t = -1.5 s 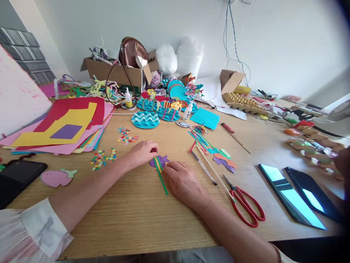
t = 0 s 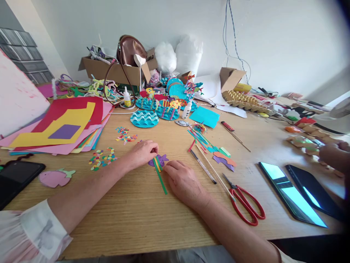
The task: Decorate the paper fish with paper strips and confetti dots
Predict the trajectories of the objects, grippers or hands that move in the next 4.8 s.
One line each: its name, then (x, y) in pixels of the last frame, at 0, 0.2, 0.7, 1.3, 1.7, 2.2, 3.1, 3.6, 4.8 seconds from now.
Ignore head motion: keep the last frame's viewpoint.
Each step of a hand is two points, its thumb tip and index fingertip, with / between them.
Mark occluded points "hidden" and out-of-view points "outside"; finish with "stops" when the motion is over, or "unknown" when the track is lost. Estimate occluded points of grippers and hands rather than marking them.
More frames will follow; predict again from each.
left hand: (154, 153)/(156, 155) (155, 152)/(156, 155) (154, 153)/(156, 154) (150, 155)/(159, 158) (150, 155)/(159, 159) (150, 155)/(158, 159) (150, 155)/(157, 158) (149, 154)/(158, 159) (144, 153)/(157, 158)

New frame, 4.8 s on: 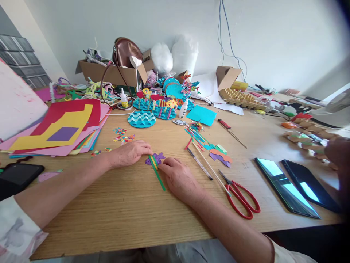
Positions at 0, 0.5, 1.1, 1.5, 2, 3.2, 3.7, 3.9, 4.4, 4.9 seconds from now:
right hand: (162, 170)/(158, 171) (161, 170)/(160, 173) (161, 170)/(159, 171) (161, 169)/(158, 170) (195, 170)/(185, 169) (200, 137)/(198, 138) (198, 138)/(199, 135) (199, 135)/(198, 136) (191, 138)/(193, 135) (206, 133)/(202, 130)

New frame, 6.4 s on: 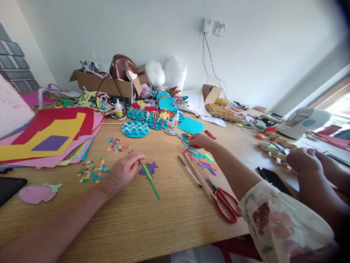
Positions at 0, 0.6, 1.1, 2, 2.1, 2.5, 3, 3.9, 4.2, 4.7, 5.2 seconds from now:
short green paper strip: hidden (179, 141) (171, 164) (170, 170) (170, 170) (165, 171) (170, 174) (181, 171) (178, 166) stops
left hand: (137, 161)/(146, 159) (156, 153)/(157, 153) (163, 154)/(160, 157) (161, 160)/(159, 160) (162, 160)/(160, 161) (161, 161)/(159, 162) (164, 163)/(160, 165) (175, 161)/(177, 162) (165, 183)/(172, 187) (156, 182)/(163, 185) (152, 174)/(159, 176)
right hand: (186, 144)/(188, 145) (188, 147)/(188, 144) (178, 167)/(178, 168) (178, 167)/(172, 172) (172, 171)/(171, 179) (166, 175)/(170, 182) (173, 183)/(176, 189) (200, 147)/(196, 150) (186, 139)/(186, 139) (185, 138)/(185, 137) unknown

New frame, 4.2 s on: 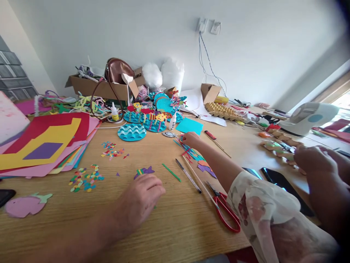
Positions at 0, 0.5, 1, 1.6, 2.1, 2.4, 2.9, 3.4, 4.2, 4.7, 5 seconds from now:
long yellow paper strip: hidden hidden hidden (184, 166) (167, 183) (165, 176) (159, 181) (157, 174) (157, 180) (152, 179) (149, 180)
left hand: (158, 191)/(166, 195) (148, 190)/(157, 194) (145, 182)/(152, 183) (162, 152)/(164, 148) (161, 156)/(159, 159) (158, 152)/(155, 155) (155, 156)/(150, 159) (157, 157)/(153, 161) (152, 163)/(150, 165) (145, 166)/(144, 167) (143, 166)/(142, 168)

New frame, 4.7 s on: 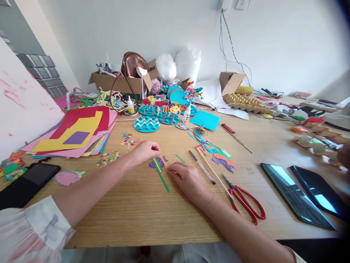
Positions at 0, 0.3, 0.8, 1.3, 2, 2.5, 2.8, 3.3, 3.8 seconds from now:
left hand: (160, 154)/(158, 156) (158, 155)/(157, 156) (157, 155)/(157, 158) (156, 155)/(157, 157) (156, 155)/(156, 157) (155, 155)/(156, 157) (155, 155)/(156, 157) (155, 155)/(156, 156) (152, 149)/(156, 152)
right hand: (172, 171)/(166, 172) (168, 172)/(164, 174) (167, 172)/(162, 174) (166, 172)/(161, 174) (166, 172)/(161, 174) (166, 172)/(161, 173) (165, 172)/(161, 174) (164, 176)/(161, 176) (178, 165)/(171, 167)

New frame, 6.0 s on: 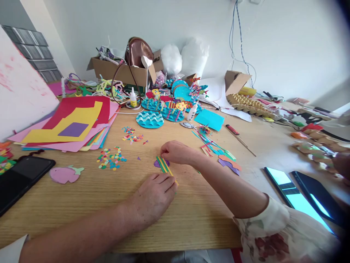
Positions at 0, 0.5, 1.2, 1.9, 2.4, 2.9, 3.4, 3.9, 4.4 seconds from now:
left hand: (172, 194)/(178, 187) (156, 160)/(165, 162) (157, 160)/(164, 161) (163, 158)/(168, 161) (163, 156)/(167, 158) (172, 156)/(175, 155) (164, 162)/(170, 166) (167, 180)/(167, 180) (171, 184)/(170, 183)
right hand: (166, 156)/(162, 159) (174, 163)/(167, 164) (172, 171)/(167, 171) (208, 186)/(202, 187) (199, 170)/(198, 170) (201, 170)/(197, 172) (202, 171)/(198, 172) (180, 194)/(178, 194) (182, 189)/(177, 191)

